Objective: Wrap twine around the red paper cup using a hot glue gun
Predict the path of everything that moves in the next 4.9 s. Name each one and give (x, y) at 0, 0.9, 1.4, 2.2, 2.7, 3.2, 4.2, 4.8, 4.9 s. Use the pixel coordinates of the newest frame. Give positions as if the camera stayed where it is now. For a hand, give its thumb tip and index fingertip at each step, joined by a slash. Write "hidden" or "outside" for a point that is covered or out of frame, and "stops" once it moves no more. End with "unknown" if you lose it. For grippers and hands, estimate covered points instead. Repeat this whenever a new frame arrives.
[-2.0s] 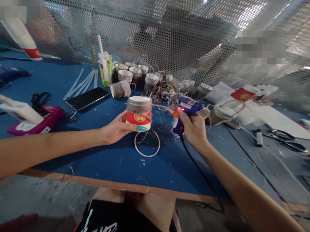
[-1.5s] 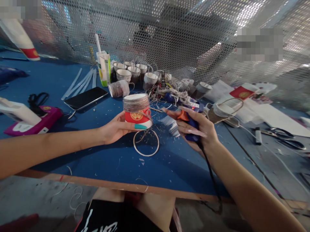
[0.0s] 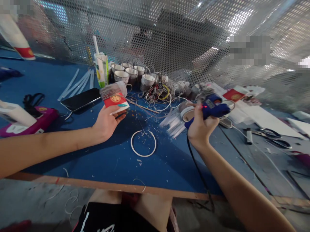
red paper cup partly wrapped in twine: (115, 99) (135, 113) (135, 113) (133, 112) (133, 111) (136, 114) (137, 117) (135, 118) (134, 118)
blue hot glue gun: (209, 110) (180, 126) (180, 126) (178, 122) (160, 127) (157, 126) stops
left hand: (122, 106)/(118, 101) (139, 125)/(140, 116) (140, 124)/(139, 115) (137, 122)/(139, 114) (139, 119)/(139, 113) (139, 125)/(140, 115) (141, 131)/(144, 116) (138, 137)/(144, 120) (137, 136)/(144, 119)
right hand: (196, 101)/(192, 105) (158, 127)/(167, 146) (156, 127)/(169, 147) (160, 123)/(168, 137) (157, 136)/(167, 112) (165, 130)/(167, 128) (166, 132)/(169, 134) (168, 130)/(168, 131) (169, 129)/(170, 130)

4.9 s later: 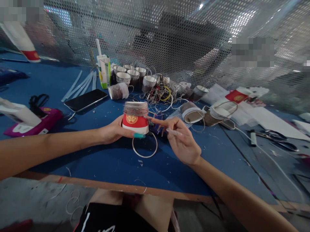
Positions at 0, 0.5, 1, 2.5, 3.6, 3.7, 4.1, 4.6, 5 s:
blue hot glue gun: (158, 127) (158, 127) (158, 127) (190, 118) (181, 126) stops
left hand: (138, 136)/(145, 120) (136, 137)/(145, 121) (137, 137)/(145, 123) (141, 125)/(141, 117) (142, 128)/(142, 115) (142, 128)/(142, 116) (142, 129)/(143, 116) (138, 128)/(143, 117) (139, 128)/(143, 118)
right hand: (170, 129)/(171, 131) (168, 134)/(170, 134) (165, 142)/(165, 139) (179, 116)/(175, 127) (158, 129)/(169, 144) unknown

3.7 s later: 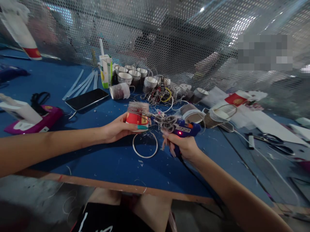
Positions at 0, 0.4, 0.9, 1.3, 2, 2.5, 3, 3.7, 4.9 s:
blue hot glue gun: (182, 128) (183, 127) (184, 127) (184, 126) (183, 127) (183, 126) (182, 125) (160, 124) (160, 124)

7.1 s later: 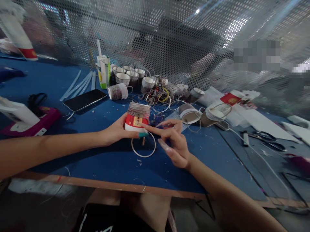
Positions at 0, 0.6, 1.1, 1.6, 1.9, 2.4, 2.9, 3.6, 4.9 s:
red paper cup partly wrapped in twine: (138, 119) (137, 118) (138, 120) (137, 118) (137, 119) (136, 118) (135, 121) (136, 120) (134, 114)
left hand: (144, 135)/(139, 116) (144, 132)/(137, 115) (145, 132)/(137, 116) (142, 135)/(139, 116) (138, 136)/(140, 118) (133, 134)/(141, 119) (140, 139)/(144, 124) (135, 135)/(145, 122) (138, 127)/(140, 115)
right hand: (160, 142)/(162, 143) (171, 139)/(166, 140) (150, 145)/(153, 141) (162, 136)/(159, 136) (170, 129)/(164, 134) (183, 119)/(180, 130) (160, 145)/(162, 145) (174, 135)/(173, 139) (156, 136)/(165, 125)

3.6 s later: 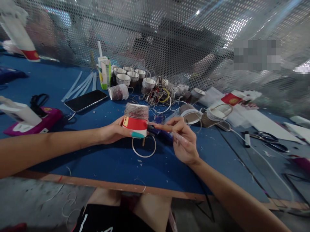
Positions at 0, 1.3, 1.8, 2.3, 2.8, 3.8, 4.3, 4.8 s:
red paper cup partly wrapped in twine: (136, 121) (134, 115) (133, 114) (135, 117) (136, 116) (135, 117) (133, 116) (132, 114)
blue hot glue gun: (159, 126) (160, 127) (170, 119) (186, 117) (184, 121) (178, 128) (178, 127) (179, 124)
left hand: (135, 135)/(145, 123) (138, 127)/(140, 115) (137, 126)/(139, 115) (139, 131)/(140, 115) (137, 126)/(141, 116) (140, 131)/(143, 119) (137, 130)/(140, 117) (136, 128)/(139, 114)
right hand: (174, 136)/(174, 140) (157, 136)/(166, 125) (163, 124)/(170, 126) (177, 117)/(165, 125) (165, 125)/(165, 132) (158, 131)/(164, 146) (158, 129)/(166, 149) (157, 127)/(167, 142)

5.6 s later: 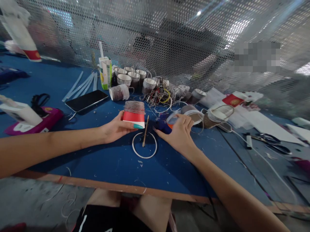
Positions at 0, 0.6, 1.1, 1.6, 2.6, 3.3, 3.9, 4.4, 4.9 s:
red paper cup partly wrapped in twine: (134, 115) (137, 120) (137, 119) (136, 123) (137, 122) (136, 120) (136, 118) (133, 115) (134, 116)
blue hot glue gun: (162, 126) (160, 124) (160, 124) (160, 124) (160, 124) (160, 124) (162, 126) (181, 112) (182, 126)
left hand: (137, 126)/(135, 110) (140, 133)/(142, 118) (137, 132)/(144, 119) (137, 137)/(147, 123) (135, 137)/(145, 123) (139, 137)/(145, 119) (139, 130)/(144, 119) (141, 128)/(140, 115) (142, 128)/(141, 116)
right hand: (155, 127)/(172, 115) (158, 141)/(157, 138) (179, 129)/(178, 132) (169, 135)/(166, 135) (173, 123)/(170, 129) (171, 133)/(167, 136) (160, 133)/(168, 118) (173, 118)/(174, 118) (161, 129)/(164, 142)

